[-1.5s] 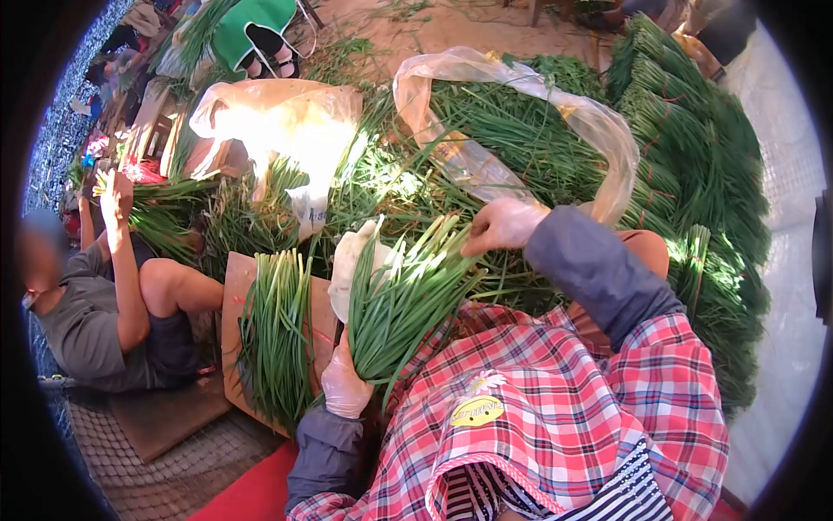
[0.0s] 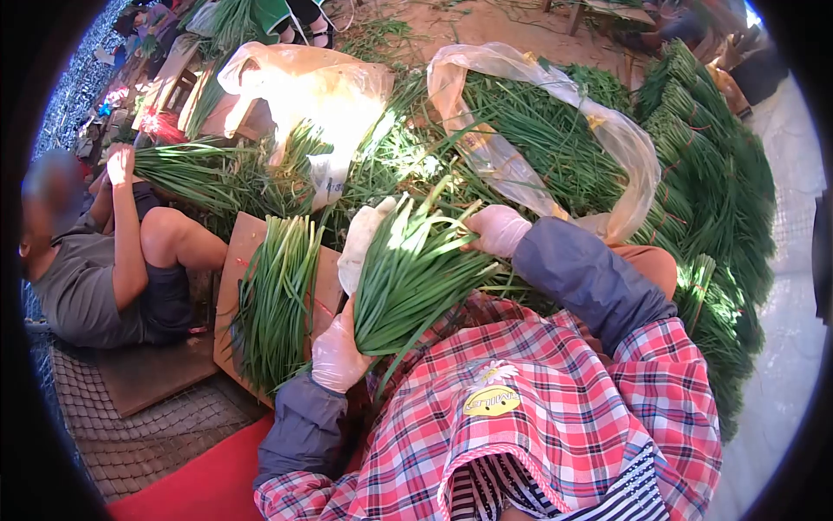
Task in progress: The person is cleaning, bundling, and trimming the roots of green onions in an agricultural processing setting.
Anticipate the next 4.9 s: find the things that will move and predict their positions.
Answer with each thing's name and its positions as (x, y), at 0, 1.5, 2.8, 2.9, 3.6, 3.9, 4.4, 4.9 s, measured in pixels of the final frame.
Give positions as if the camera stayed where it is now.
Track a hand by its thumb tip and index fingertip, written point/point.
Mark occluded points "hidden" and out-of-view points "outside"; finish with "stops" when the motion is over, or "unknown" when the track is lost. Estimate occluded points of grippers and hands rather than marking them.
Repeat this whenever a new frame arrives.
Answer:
left hand: (380, 340)/(350, 291) (378, 345)/(361, 303) (349, 305)/(367, 296) (349, 305)/(368, 295) (372, 358)/(379, 340) (380, 359)/(387, 339) stops
right hand: (468, 249)/(463, 233) (554, 206)/(560, 202) (444, 242)/(424, 211) (428, 252)/(404, 229) (543, 198)/(542, 186) (474, 221)/(474, 216) (513, 203)/(515, 193) (441, 196)/(442, 197)

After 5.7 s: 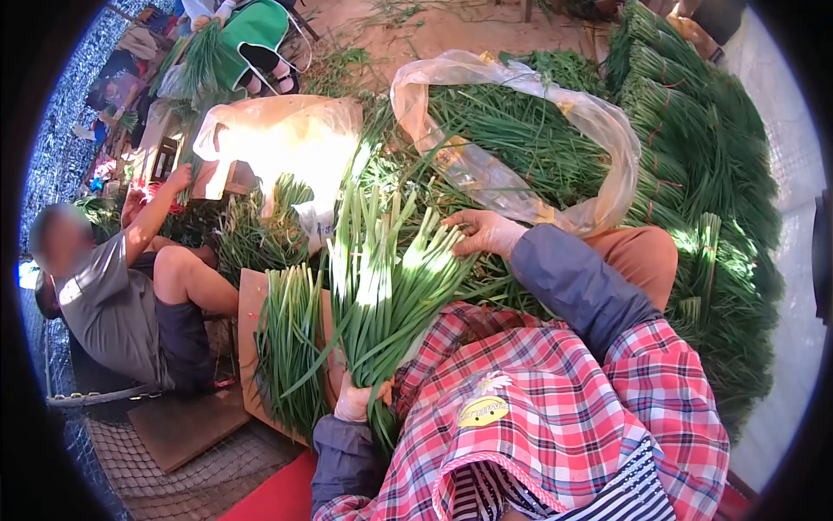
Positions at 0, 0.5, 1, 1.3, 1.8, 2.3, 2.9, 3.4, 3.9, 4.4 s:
left hand: (389, 388)/(386, 355) (394, 379)/(390, 362) (395, 379)/(387, 352) (396, 376)/(391, 360) (397, 375)/(391, 357) (398, 374)/(390, 352) (377, 386)/(380, 367) (387, 374)/(388, 353) (377, 379)/(386, 362) (360, 375)/(371, 372)
right hand: (454, 252)/(446, 228) (439, 239)/(442, 230) (428, 241)/(439, 239) (432, 234)/(433, 234) (433, 233)/(431, 231) (450, 265)/(445, 256) (523, 222)/(530, 218) (434, 251)/(440, 248) (481, 235)/(485, 229) (499, 241)/(503, 234)

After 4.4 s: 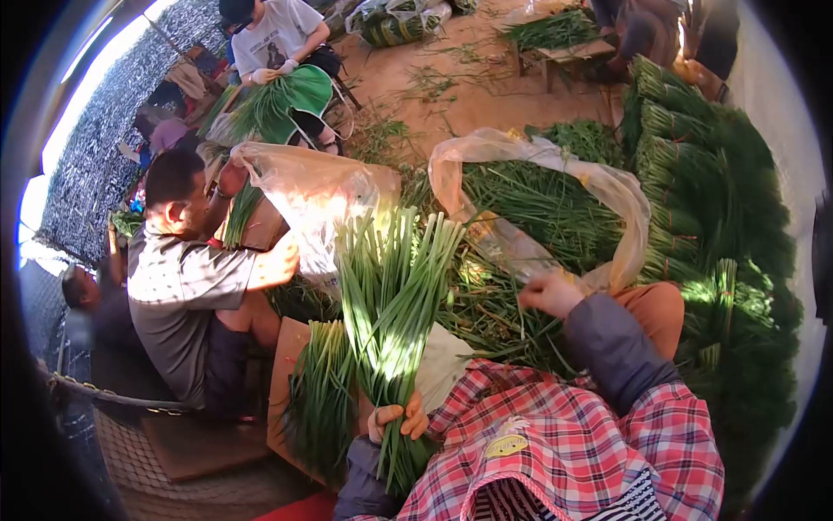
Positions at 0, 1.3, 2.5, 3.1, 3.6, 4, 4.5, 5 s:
left hand: (395, 409)/(405, 408) (405, 412)/(428, 373) (412, 441)/(417, 435) (422, 442)/(424, 431) (429, 437)/(425, 411) (419, 420)/(398, 386) (405, 409)/(391, 368) (396, 392)/(378, 346)
right hand: (521, 303)/(525, 297) (508, 310)/(503, 283) (477, 302)/(470, 296) (469, 310)/(472, 316) (500, 303)/(504, 295) (464, 355)/(464, 345) (524, 287)/(522, 264) (491, 278)/(479, 271)

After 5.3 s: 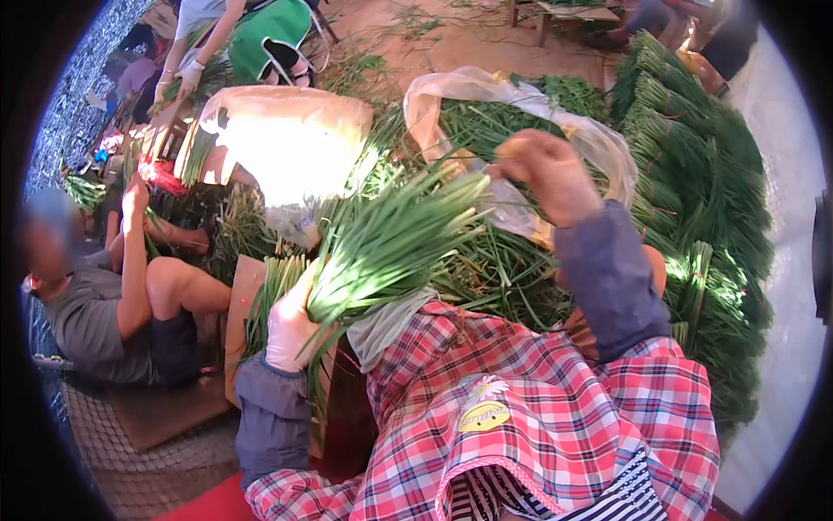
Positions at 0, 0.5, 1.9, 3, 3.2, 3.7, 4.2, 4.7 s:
left hand: (340, 306)/(320, 258) (306, 301)/(289, 242) (343, 278)/(338, 245) (453, 312)/(423, 272) (449, 308)/(425, 264) (386, 354)/(376, 326) (378, 374)/(369, 344) (376, 380)/(366, 350)
right hand: (512, 152)/(502, 164) (421, 325)/(399, 307) (446, 315)/(418, 311) (416, 271)/(403, 255) (427, 276)/(407, 245) (465, 218)/(468, 191) (485, 229)/(493, 223) (460, 244)/(446, 225)

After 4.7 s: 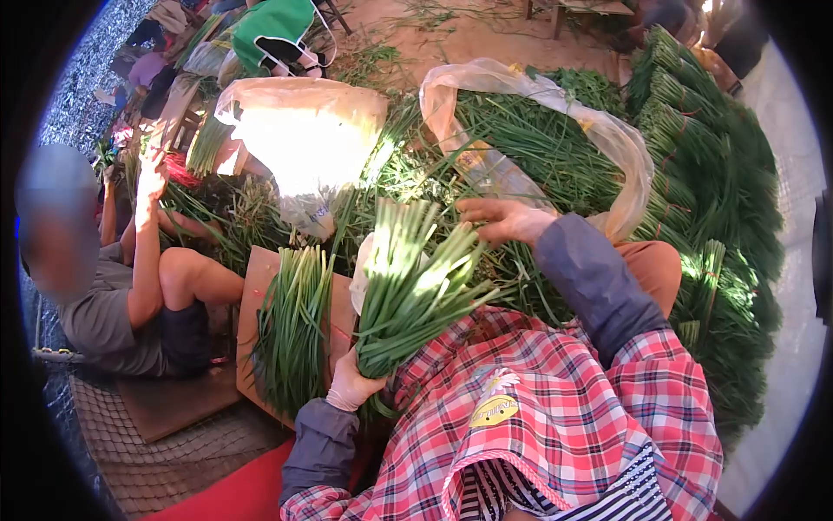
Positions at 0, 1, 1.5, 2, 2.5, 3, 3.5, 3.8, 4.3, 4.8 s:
left hand: (391, 373)/(382, 343) (375, 371)/(369, 335) (383, 370)/(385, 331) (393, 370)/(386, 341) (399, 368)/(383, 341) (397, 375)/(383, 341) (394, 378)/(391, 351) (397, 376)/(395, 351) (399, 376)/(396, 352) (443, 360)/(411, 316)
right hand: (479, 236)/(465, 217) (510, 330)/(504, 329) (467, 254)/(473, 245) (505, 309)/(514, 315) (443, 272)/(454, 267) (455, 256)/(460, 259) (489, 208)/(490, 209) (483, 264)/(491, 261) (518, 227)/(524, 215) (496, 283)/(437, 256)

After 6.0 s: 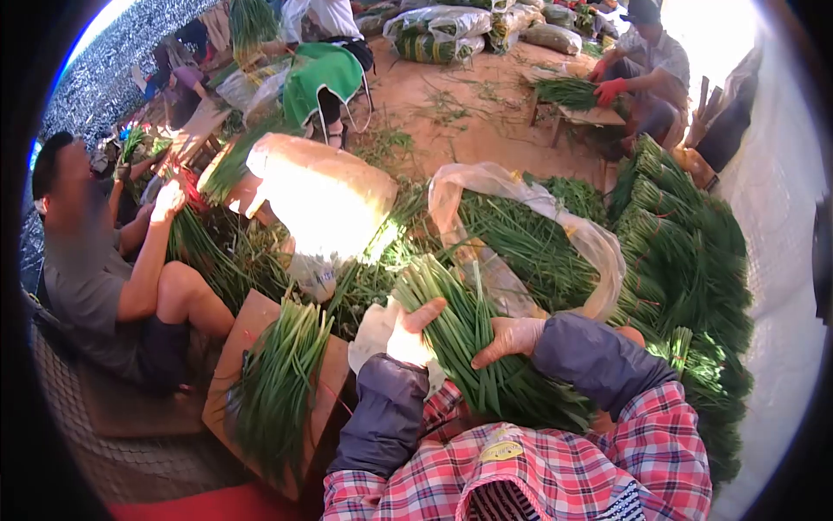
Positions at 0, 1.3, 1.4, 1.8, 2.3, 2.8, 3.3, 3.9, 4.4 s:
left hand: (437, 298)/(443, 277) (210, 293)/(223, 274) (212, 295)/(224, 275) (241, 298)/(241, 277) (197, 329)/(201, 321) (211, 338)/(204, 325) (223, 344)/(215, 328) (228, 290)/(236, 272) (211, 224)/(204, 210)
right hand: (473, 367)/(453, 349) (554, 327)/(553, 323) (573, 295)/(567, 297) (532, 258)/(528, 230) (550, 331)/(548, 324) (498, 305)/(490, 287) (484, 300)/(462, 305) (517, 285)/(517, 287) (527, 306)/(530, 298)

